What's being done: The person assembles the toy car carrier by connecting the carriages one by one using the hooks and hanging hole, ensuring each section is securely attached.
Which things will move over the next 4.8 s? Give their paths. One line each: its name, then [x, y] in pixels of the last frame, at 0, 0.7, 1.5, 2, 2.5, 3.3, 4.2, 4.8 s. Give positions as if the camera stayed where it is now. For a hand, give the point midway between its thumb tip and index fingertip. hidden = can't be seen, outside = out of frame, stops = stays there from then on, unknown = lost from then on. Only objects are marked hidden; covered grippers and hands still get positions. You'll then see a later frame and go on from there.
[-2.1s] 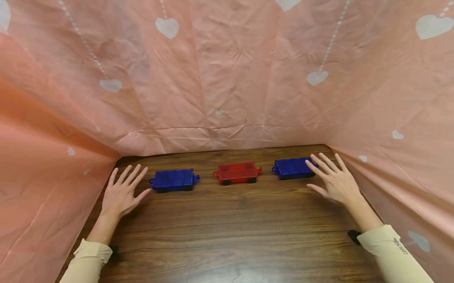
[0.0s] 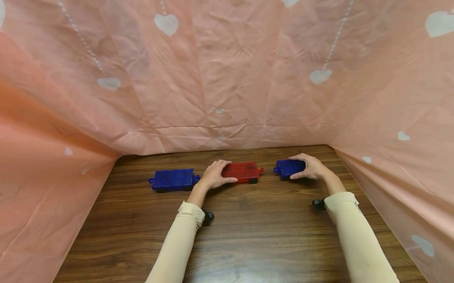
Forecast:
blue toy carriage: [296, 168] [295, 168] [285, 166] [282, 167] stops
right hand: [294, 168] [293, 168] [282, 167] stops

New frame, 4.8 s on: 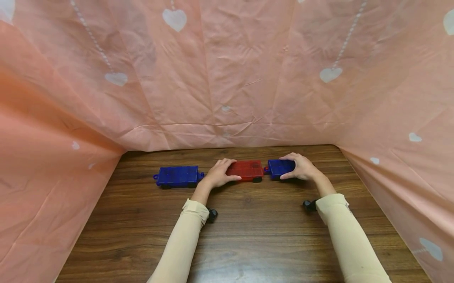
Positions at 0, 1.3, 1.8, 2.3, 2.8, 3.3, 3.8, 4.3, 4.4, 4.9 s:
blue toy carriage: [178, 177] [178, 177] [178, 177] [178, 176] [178, 176] [182, 175] [187, 173] stops
left hand: [243, 169] [231, 164] [192, 168] [183, 174] [184, 174] [187, 173] [192, 172] [194, 171] stops
right hand: [284, 168] [269, 162] [249, 165] [243, 169] [243, 170] [242, 170] [238, 169] stops

